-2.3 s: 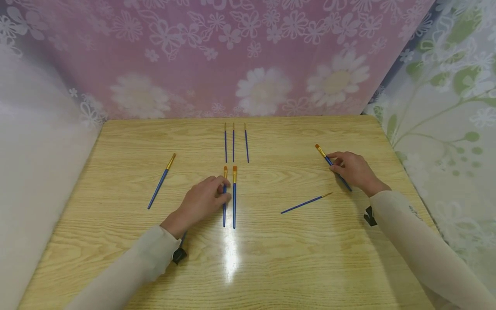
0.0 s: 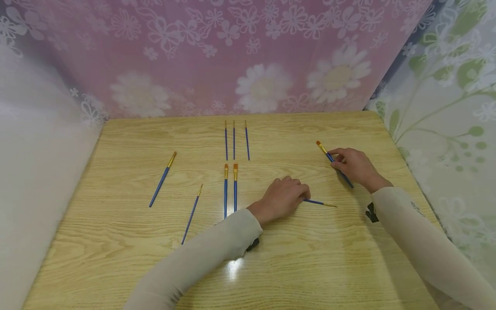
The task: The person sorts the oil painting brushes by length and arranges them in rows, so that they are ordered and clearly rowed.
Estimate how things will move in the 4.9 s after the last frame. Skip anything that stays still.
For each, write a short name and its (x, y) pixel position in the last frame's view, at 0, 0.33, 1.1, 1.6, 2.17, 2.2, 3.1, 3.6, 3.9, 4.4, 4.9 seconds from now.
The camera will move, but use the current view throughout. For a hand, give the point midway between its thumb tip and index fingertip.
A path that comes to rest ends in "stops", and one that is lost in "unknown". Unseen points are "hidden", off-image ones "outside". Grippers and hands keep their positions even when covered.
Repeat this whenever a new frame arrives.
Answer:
thin blue paintbrush: (310, 201) (300, 195) (267, 165) (233, 148) (217, 140) stops
left hand: (311, 198) (308, 194) (274, 166) (241, 147) (227, 140) (227, 140) (227, 141) (214, 141) (195, 147) (174, 167) (174, 170)

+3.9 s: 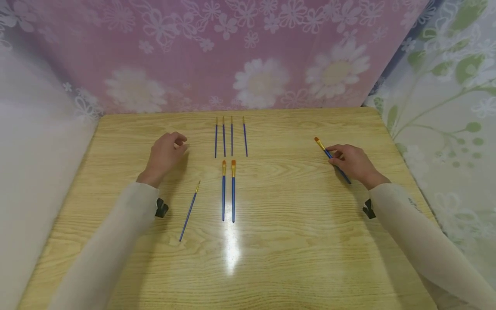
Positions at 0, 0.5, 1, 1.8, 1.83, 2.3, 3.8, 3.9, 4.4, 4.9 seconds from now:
blue flat paintbrush: (332, 160) (333, 160) (330, 159) (296, 171) (294, 172) (266, 186) (244, 188) stops
left hand: (192, 143) (171, 163) stops
right hand: (331, 155) (332, 155) (329, 156) (295, 165) (293, 165) (265, 181) (245, 181) (246, 178) (255, 151) (251, 144)

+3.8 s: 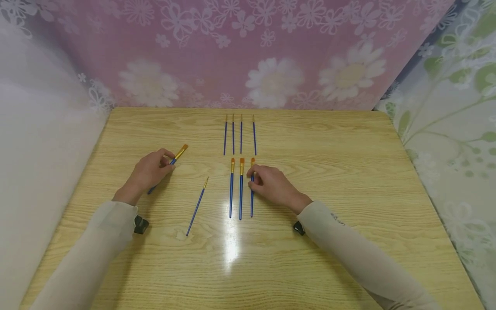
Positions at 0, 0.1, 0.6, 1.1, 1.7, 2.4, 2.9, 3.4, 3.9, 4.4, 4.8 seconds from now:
blue angled flat paintbrush: (167, 169) (168, 169) (167, 169) (167, 168) (168, 169) (167, 169) (168, 168) (168, 166) (177, 171) (202, 180) (217, 184)
left hand: (181, 161) (181, 161) (181, 162) (181, 162) (181, 162) (181, 162) (180, 162) (180, 163) (189, 165) (212, 171) (227, 179)
right hand: (254, 179) (254, 177) (265, 151) (261, 143) (257, 145) (253, 144) (257, 144) (260, 165) (256, 179) (253, 181) (253, 183)

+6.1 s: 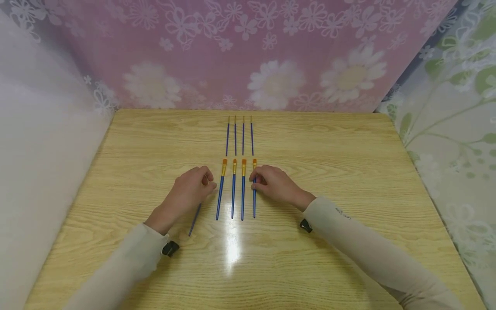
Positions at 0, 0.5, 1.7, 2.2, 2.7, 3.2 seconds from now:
thin blue paintbrush: (199, 208) (200, 206) (188, 180) (201, 147) (214, 138) (217, 135)
left hand: (219, 185) (204, 206) (195, 178) (210, 146) (221, 137) (223, 135)

